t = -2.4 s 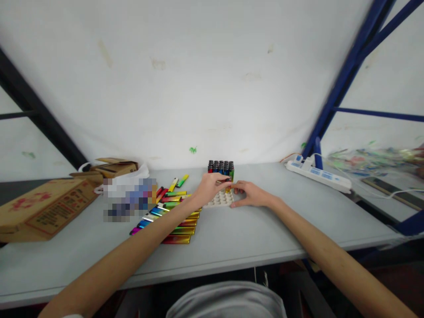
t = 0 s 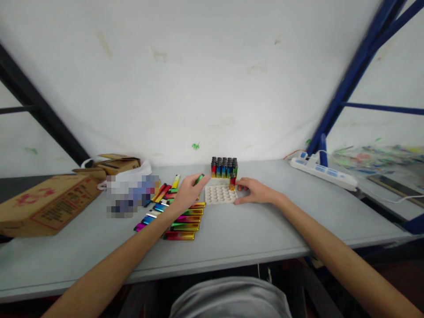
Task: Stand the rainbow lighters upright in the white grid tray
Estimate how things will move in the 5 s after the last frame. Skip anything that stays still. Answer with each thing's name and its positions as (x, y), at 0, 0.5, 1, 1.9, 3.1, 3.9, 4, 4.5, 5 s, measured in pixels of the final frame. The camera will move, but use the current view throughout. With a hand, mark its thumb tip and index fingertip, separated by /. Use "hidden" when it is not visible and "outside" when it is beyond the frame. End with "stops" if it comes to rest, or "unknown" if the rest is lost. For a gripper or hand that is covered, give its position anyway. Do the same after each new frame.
green-gold lighter: (198, 180) (199, 180) (215, 186) (233, 184) (233, 184) (233, 184) (233, 184) (233, 184) hidden
silver-gold lighter: (176, 182) (176, 182) (176, 182) (176, 182) (204, 175) (207, 182) (208, 183) (226, 188) (232, 190)
left hand: (209, 177)/(199, 187) (211, 177)/(203, 185) (222, 183)/(222, 183) (238, 186)/(237, 177) (208, 161)/(214, 168) (210, 168)/(213, 181) (214, 172)/(215, 178) (232, 188)/(233, 185) (236, 188)/(236, 192)

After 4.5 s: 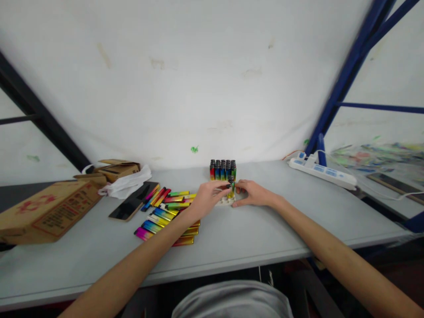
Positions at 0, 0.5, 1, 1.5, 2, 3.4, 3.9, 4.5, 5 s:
red-gold lighter: (185, 198) (185, 198) (187, 197) (187, 197) (188, 185) (203, 182) (206, 186) (222, 192) (232, 194)
left hand: (231, 191)/(233, 187) (235, 191)/(235, 194) (215, 192)/(213, 191) (174, 203)/(175, 201) (194, 188)/(195, 184) (204, 171)/(208, 185) (211, 180)/(209, 189) (226, 187)/(226, 186) (235, 193)/(237, 191)

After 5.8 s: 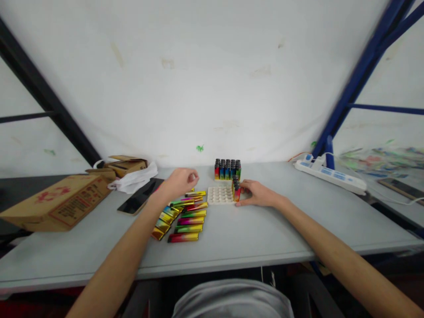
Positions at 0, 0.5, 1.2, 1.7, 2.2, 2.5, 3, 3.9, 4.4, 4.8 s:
red-gold lighter: (168, 190) (173, 189) (178, 187) (190, 172) (201, 178) (200, 181) (216, 183) (227, 183) stops
left hand: (198, 181)/(198, 183) (167, 195)/(170, 191) (185, 192)/(186, 187) (197, 170)/(196, 174) (204, 168)/(202, 183) (203, 171)/(200, 184) (221, 176)/(221, 180) (230, 183)/(232, 182) (223, 183)/(224, 179) unknown

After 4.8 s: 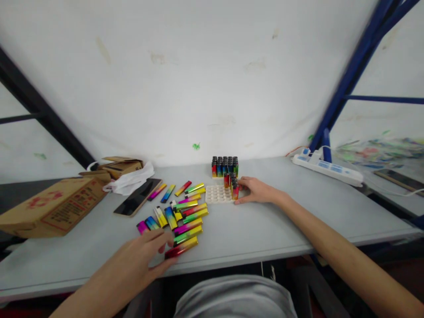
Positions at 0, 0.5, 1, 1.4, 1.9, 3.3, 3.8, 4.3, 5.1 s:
red-gold lighter: (181, 247) (171, 231) (210, 172) (208, 183) (217, 180) (227, 183) stops
green-gold lighter: (195, 189) (195, 189) hidden hidden hidden (195, 188) (200, 177) (206, 181) (219, 185)

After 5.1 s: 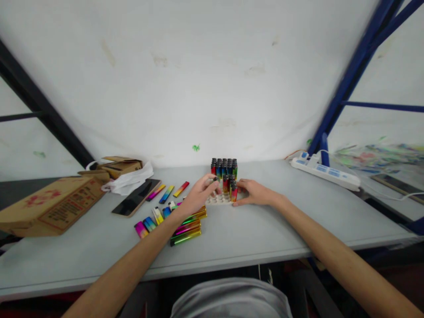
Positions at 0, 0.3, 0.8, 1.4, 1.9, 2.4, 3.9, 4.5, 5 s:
green-gold lighter: (217, 186) (226, 187) (227, 188) (226, 188) (226, 187) (226, 187) (226, 187) hidden hidden
silver-gold lighter: hidden hidden hidden hidden (194, 196) (199, 176) (222, 191) (227, 193) (226, 190)
blue-gold lighter: (166, 194) (166, 194) (166, 194) (166, 194) (166, 194) (166, 194) (166, 194) (166, 194) (169, 186)
left hand: (220, 183)/(219, 183) (224, 186)/(226, 182) (228, 185)/(229, 182) (226, 188)/(225, 180) (192, 198)/(188, 197) (201, 169)/(198, 171) (223, 188)/(225, 185) (230, 192)/(230, 192) (182, 184)/(176, 185)

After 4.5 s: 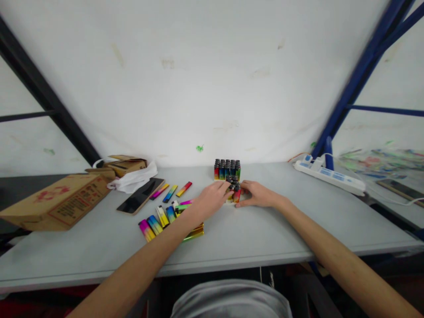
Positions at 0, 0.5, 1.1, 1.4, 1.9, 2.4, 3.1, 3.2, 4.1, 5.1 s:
blue-gold lighter: (170, 193) (173, 185) (176, 177) (199, 178) (208, 185) (211, 184) (227, 193) stops
red-gold lighter: (185, 189) (185, 189) (185, 189) (185, 189) (185, 189) (185, 189) (185, 189) (185, 189) (188, 187) (202, 183)
left hand: (233, 193)/(233, 192) (185, 184)/(179, 184) (179, 179)/(177, 178) (202, 166)/(203, 172) (212, 177)/(209, 192) (216, 176)/(216, 183) (230, 193)/(232, 190) (231, 195)/(233, 190) (191, 189)/(189, 188) (205, 176)/(205, 186)

